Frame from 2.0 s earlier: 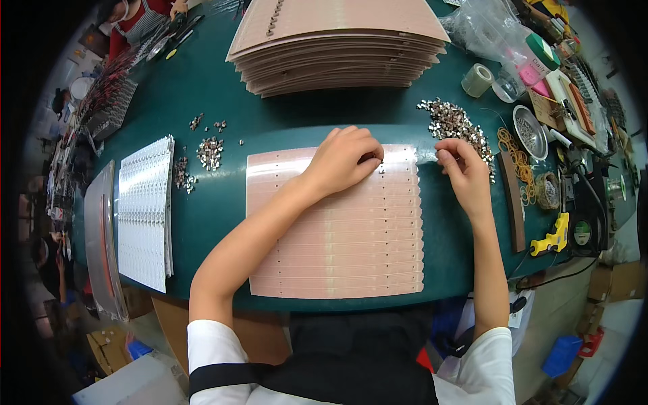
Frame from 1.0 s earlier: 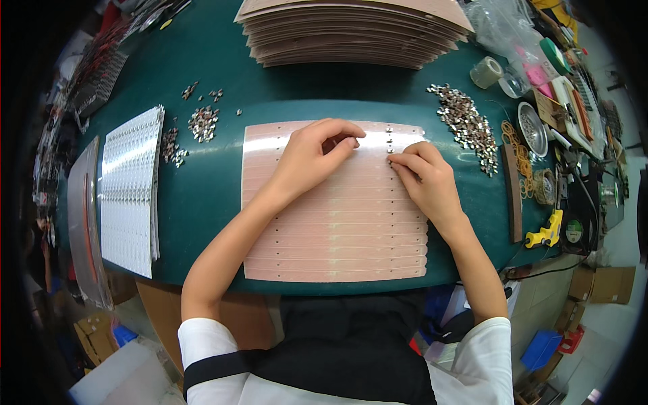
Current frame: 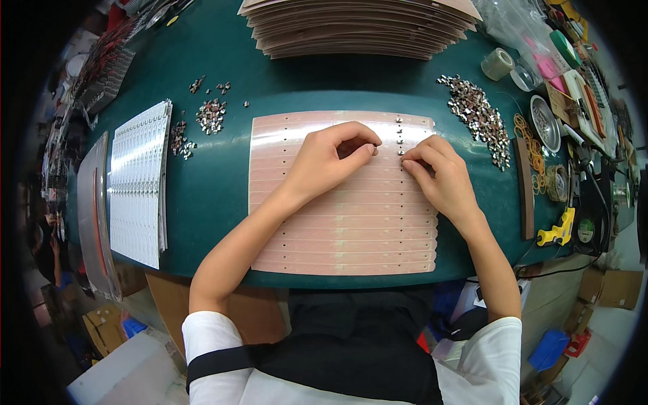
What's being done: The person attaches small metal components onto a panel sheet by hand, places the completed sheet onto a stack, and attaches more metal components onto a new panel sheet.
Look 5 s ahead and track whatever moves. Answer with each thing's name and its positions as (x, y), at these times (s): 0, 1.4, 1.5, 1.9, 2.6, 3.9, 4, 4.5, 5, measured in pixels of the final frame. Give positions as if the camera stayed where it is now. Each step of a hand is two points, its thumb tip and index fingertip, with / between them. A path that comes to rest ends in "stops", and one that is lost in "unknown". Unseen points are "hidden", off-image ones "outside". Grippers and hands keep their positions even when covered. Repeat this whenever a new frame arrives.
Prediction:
small metal component: hidden hidden hidden hidden hidden (469, 133) (471, 141) (472, 148) (407, 198)
left hand: (372, 149)/(376, 143) (393, 173)/(392, 167) (393, 171)/(391, 166) (393, 172)/(391, 168) (355, 166)/(360, 155) (212, 135)/(209, 130) (211, 134)/(209, 130) (213, 133)/(216, 125) (215, 131)/(217, 123)
right hand: (408, 164)/(410, 161) (479, 134)/(482, 133) (482, 132)/(485, 129) (483, 134)/(479, 124) (408, 188)/(411, 184) (470, 135)/(478, 135) (472, 142)/(479, 141) (477, 156)/(475, 144) (414, 198)/(415, 193)

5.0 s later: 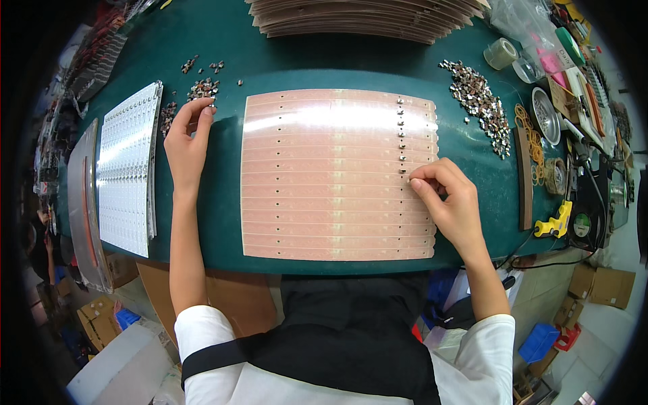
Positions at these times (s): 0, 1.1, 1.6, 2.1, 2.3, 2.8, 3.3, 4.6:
left hand: (208, 110)/(210, 101) (324, 164)/(331, 149) (391, 195)/(393, 190) (374, 186)/(379, 181) (364, 184)/(370, 178) (354, 187)/(363, 179) (364, 198)/(371, 189) (392, 210)/(394, 206)
right hand: (416, 182)/(417, 177) (470, 125)/(468, 117) (473, 127)/(471, 123) (434, 181)/(432, 176) (417, 198)/(416, 190) (408, 196)/(410, 191) (441, 173)/(443, 169) (447, 191)/(449, 183)

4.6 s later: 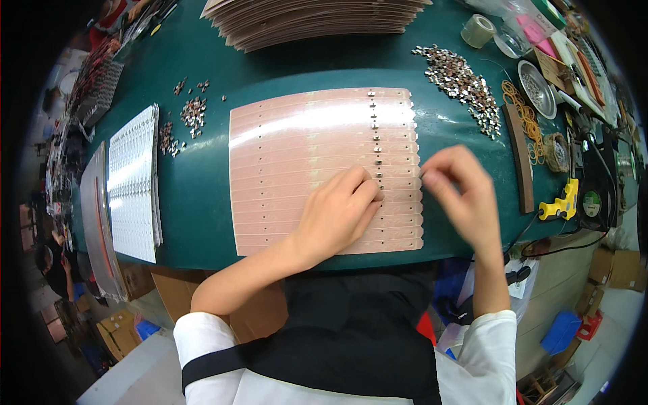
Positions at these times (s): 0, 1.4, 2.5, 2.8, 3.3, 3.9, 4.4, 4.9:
left hand: (375, 202)/(375, 198) (240, 168)/(242, 160) (380, 218)/(378, 213) (367, 215)/(369, 206) (249, 175)/(252, 164) (198, 157)/(199, 151) (198, 129)/(198, 125) (211, 146)/(210, 138)
right hand: (428, 176)/(428, 168) (400, 206)/(395, 197) (420, 215)/(416, 207) (394, 228)/(394, 221) (398, 231)/(393, 221) (489, 131)/(498, 134) (410, 232)/(412, 226) (394, 240)/(394, 233)

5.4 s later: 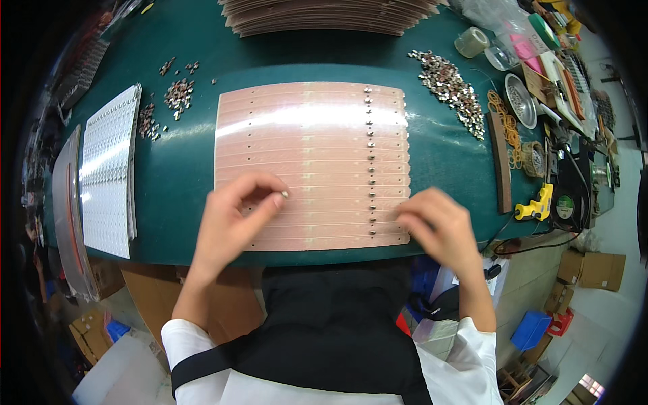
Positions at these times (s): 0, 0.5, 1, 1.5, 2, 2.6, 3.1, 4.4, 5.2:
pink panel sheet: (313, 165) (313, 165) (313, 165) (313, 165) (313, 165) (307, 170) outside outside outside
pink panel sheet: (109, 169) (109, 169) (109, 169) (109, 169) (109, 169) (109, 169) (109, 169) (109, 172) (220, 145)
left hand: (279, 201)/(282, 190) (360, 243)/(365, 236) (364, 242)/(365, 238) (363, 246)/(365, 243) (195, 209)/(186, 180) (209, 193)/(220, 169) outside (132, 123)/(113, 106) (89, 145)/(98, 120)
right hand: (404, 218)/(406, 208) (468, 129)/(474, 127) (467, 126)/(474, 126) (463, 129)/(469, 126) (423, 179)/(426, 155) (422, 186)/(415, 165) (495, 9)/outside (476, 78)/(465, 68) (448, 102)/(448, 95)

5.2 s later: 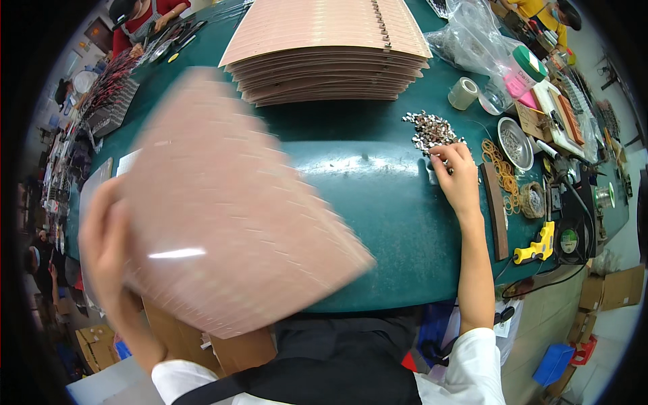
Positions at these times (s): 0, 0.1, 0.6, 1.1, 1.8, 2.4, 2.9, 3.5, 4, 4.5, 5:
pink panel sheet: (231, 211) (284, 228) (323, 232) (318, 236) stops
left hand: (119, 203)/(125, 181) (211, 183)/(223, 162) (322, 209)/(337, 174) (321, 258)/(348, 225) (316, 255)/(342, 223) (319, 257)/(344, 222) (220, 158)/(220, 149) (224, 150)/(224, 145) (226, 151)/(229, 143) (355, 181)/(353, 176) (357, 180)/(354, 179)
right hand: (435, 158)/(435, 151) (426, 156)/(427, 148) (429, 149)/(423, 143) (376, 156)/(373, 152) (366, 162)/(368, 159) (416, 136)/(414, 133) (413, 143)/(410, 136) (371, 174)/(370, 168) (370, 176)/(368, 171) (417, 148)/(420, 144) (423, 142)/(425, 136)

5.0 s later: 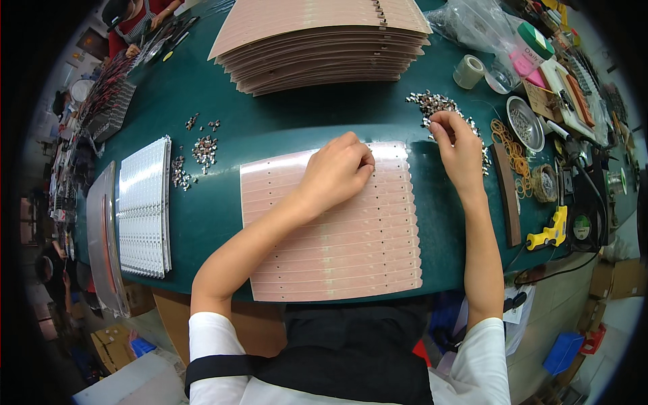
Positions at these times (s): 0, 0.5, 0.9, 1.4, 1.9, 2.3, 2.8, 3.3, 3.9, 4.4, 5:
left hand: (367, 166)/(365, 165) (366, 168)/(364, 164) (370, 159)/(370, 154) (370, 161)/(369, 158) (297, 156)/(300, 150) (214, 151)/(212, 146) (217, 150)/(214, 146) (214, 145)/(210, 143) (264, 170)/(272, 161) (311, 194)/(314, 188) (308, 195)/(312, 185)
right hand: (434, 125)/(436, 119) (411, 147)/(407, 141) (385, 179)/(383, 172) (385, 183)/(383, 176) (439, 139)/(441, 134) (402, 174)/(399, 163) (388, 190)/(387, 185) (386, 192)/(384, 188) (429, 139)/(432, 132) (389, 203)/(388, 197) (387, 203)/(388, 199)

